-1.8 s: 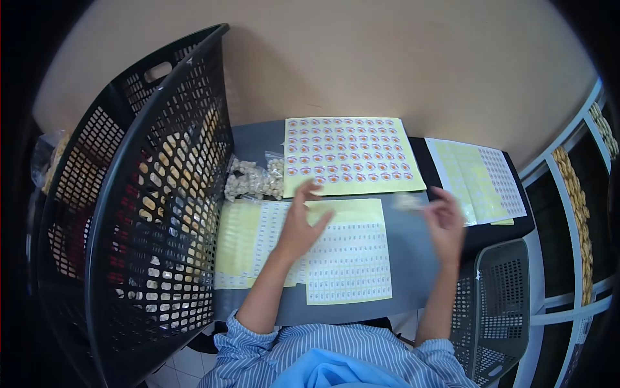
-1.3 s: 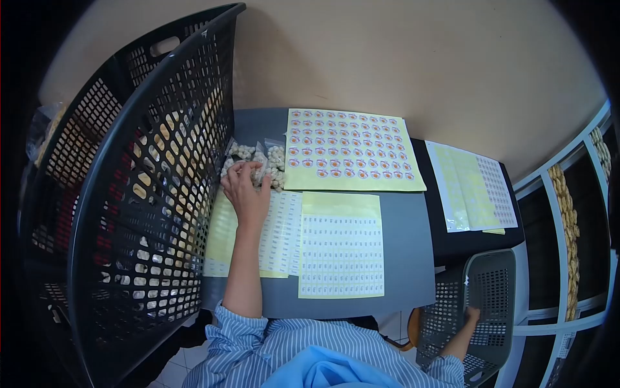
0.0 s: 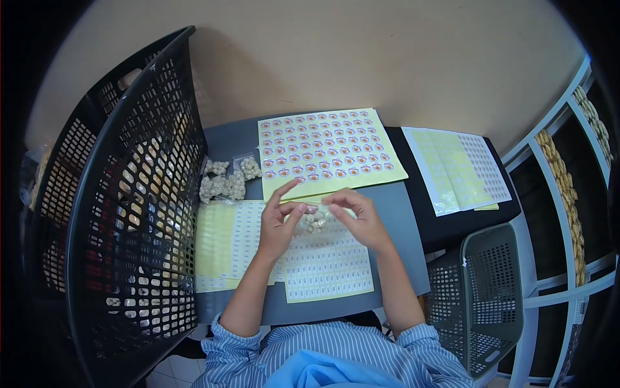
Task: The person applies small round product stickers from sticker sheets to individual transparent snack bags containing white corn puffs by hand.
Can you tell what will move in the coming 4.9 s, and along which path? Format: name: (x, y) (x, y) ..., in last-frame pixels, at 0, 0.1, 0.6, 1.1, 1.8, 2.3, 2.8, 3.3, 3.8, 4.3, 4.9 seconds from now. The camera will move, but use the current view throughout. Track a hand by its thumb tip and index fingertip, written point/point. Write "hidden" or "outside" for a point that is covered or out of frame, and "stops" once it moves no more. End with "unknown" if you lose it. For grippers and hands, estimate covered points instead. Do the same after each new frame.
clear bag of white corn puffs: (314, 219) (310, 220) (308, 220) (319, 228) (331, 224) (316, 221) (316, 220) (325, 226) (313, 204) stops
left hand: (303, 206)/(295, 182) (298, 203)/(291, 181) (308, 208)/(299, 188) (320, 214)/(308, 189) (322, 213)/(327, 204) (300, 200)/(310, 211) (299, 201)/(311, 206) (329, 221)/(323, 196) (314, 207)/(311, 191) (320, 211)/(313, 193) (321, 212)/(313, 193)
right hand: (330, 211)/(326, 202) (348, 204)/(346, 190) (355, 225)/(354, 209) (329, 216)/(331, 213) (340, 215)/(341, 215) (354, 223)/(354, 209) (356, 220)/(356, 209) (342, 209)/(350, 178) (331, 205)/(352, 174) (334, 213)/(336, 212) (335, 212)/(339, 211)

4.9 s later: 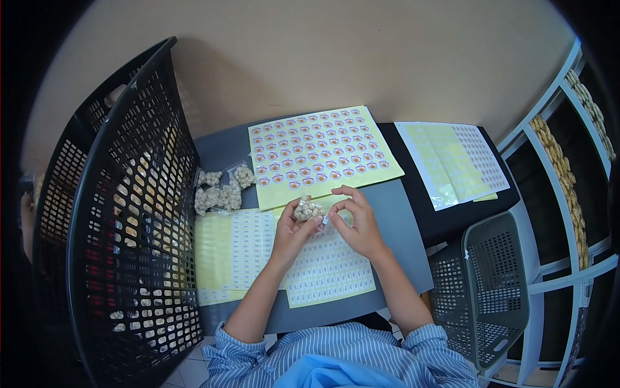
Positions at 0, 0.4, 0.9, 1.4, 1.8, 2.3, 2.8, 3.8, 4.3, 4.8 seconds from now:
clear bag of white corn puffs: (310, 211) (310, 211) (311, 215) (485, 280) hidden hidden hidden hidden hidden hidden
clear bag of white corn puffs: (232, 196) (232, 196) (232, 196) (231, 195) (265, 188) (302, 205) (305, 219) (311, 215) (305, 208) (305, 208)
left hand: (317, 218)/(308, 198) (322, 224)/(308, 199) (325, 226)/(313, 201) (239, 201)/(224, 190) (263, 196)/(257, 179) (306, 222)/(297, 201) (306, 218)/(305, 210) (312, 220)/(313, 210) (299, 207)/(307, 201) (300, 208)/(307, 202)
right hand: (332, 216)/(336, 215) (331, 218)/(334, 215) (328, 222)/(334, 196) (489, 272)/(496, 269) (485, 259)/(492, 256) (315, 203)/(315, 194) (313, 214)/(312, 212) (323, 207)/(323, 200) (349, 225)/(347, 207) (348, 224)/(347, 212)

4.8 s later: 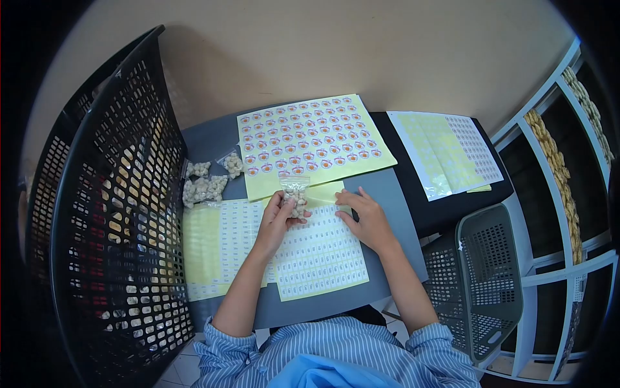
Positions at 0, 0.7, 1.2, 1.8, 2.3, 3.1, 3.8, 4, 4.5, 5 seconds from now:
clear bag of white corn puffs: (295, 198) (294, 198) (310, 203) (305, 200) (299, 198) (298, 197) (299, 197) (301, 200) (484, 253) hidden
clear bag of white corn puffs: (232, 163) (232, 163) (232, 163) (232, 163) (232, 163) (232, 163) (232, 163) (232, 163) (232, 163) (243, 171)
left hand: (290, 197)/(297, 192) (291, 197)/(298, 193) (304, 210)/(302, 188) (297, 199)/(292, 186) (304, 205)/(292, 183) (308, 208)/(294, 185) (308, 211)/(295, 187) (312, 213)/(297, 186) (250, 194)/(235, 175) (244, 191)/(237, 180)
right hand: (340, 214)/(339, 201) (342, 212)/(341, 205) (339, 197)/(343, 174) (325, 196)/(336, 174) (319, 204)/(321, 201) (317, 207)/(320, 204) (318, 203)/(327, 179) (318, 208)/(327, 181) (492, 254)/(497, 249) (483, 240)/(489, 236)

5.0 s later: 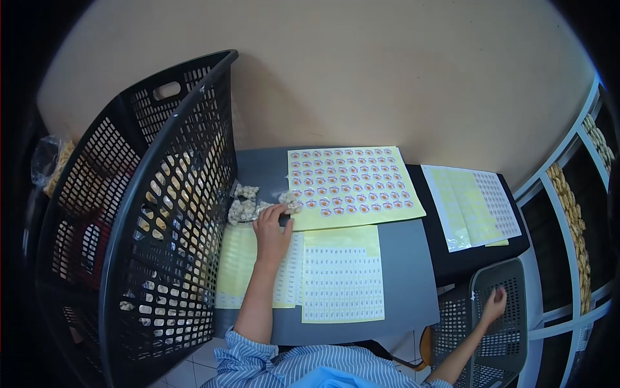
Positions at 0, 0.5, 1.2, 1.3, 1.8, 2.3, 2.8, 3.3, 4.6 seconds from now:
clear bag of white corn puffs: (289, 202) (286, 205) (354, 239) (352, 240) (344, 249) (345, 250) (363, 238) (336, 237) (341, 236)
left hand: (289, 220)/(283, 210) (289, 220)/(289, 214) (345, 255)/(347, 239) (345, 253)/(341, 225) (343, 247)/(344, 242) (343, 245)/(342, 240) (329, 233)/(329, 218) (335, 236)/(338, 232) (338, 236)/(342, 234)
right hand: (495, 291)/(500, 287) (383, 225)/(386, 214) (371, 231)/(376, 221) (365, 236)/(373, 224) (351, 246)/(352, 237) (352, 245)/(353, 243) (374, 231)/(374, 232) (368, 247)/(370, 228) (368, 255)/(371, 250)

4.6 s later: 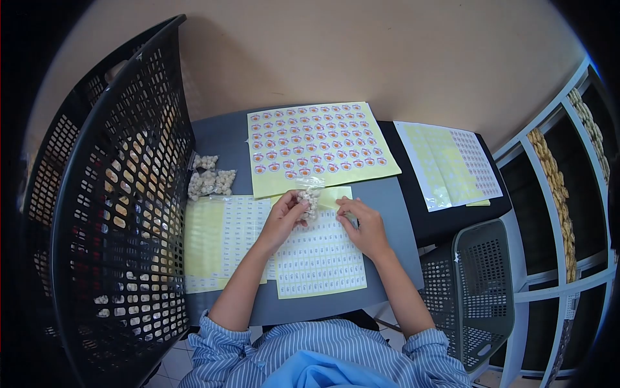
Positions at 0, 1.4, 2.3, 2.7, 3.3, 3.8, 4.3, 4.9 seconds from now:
clear bag of white corn puffs: (309, 200) (301, 194) (300, 196) (301, 196) (303, 198) (459, 212) hidden hidden
clear bag of white corn puffs: (225, 180) (225, 180) (225, 180) (225, 180) (225, 180) (224, 179) (225, 179) (282, 209)
left hand: (305, 200)/(310, 197) (307, 205)/(297, 183) (306, 203)/(296, 182) (308, 204)/(297, 184) (312, 214)/(299, 184) (241, 193)/(224, 174) (224, 186)/(216, 169) (290, 201)/(269, 170)
right hand: (341, 218)/(343, 213) (320, 206)/(321, 205) unknown

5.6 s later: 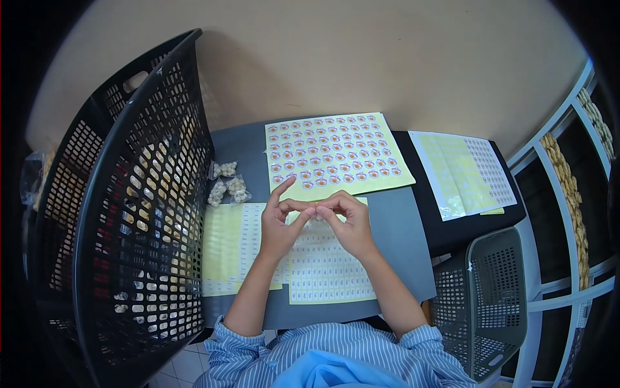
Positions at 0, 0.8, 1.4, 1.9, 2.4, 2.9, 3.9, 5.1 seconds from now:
clear bag of white corn puffs: (316, 217) (316, 208) (316, 208) (316, 207) (324, 209) (325, 205) (315, 207) (480, 214)
left hand: (313, 212)/(293, 179) (318, 210)/(324, 205) (317, 209)/(323, 206) (317, 209)/(324, 205) (328, 219)/(328, 208) (322, 215)/(321, 200) (321, 210)/(322, 204) (246, 201)/(238, 182)
right hand: (320, 209)/(319, 207) (357, 222)/(357, 201) (350, 228)/(349, 218) (351, 228)/(351, 221) (366, 214)/(368, 206) (345, 205)/(360, 177) (335, 214)/(337, 213) (488, 221)/(506, 217)

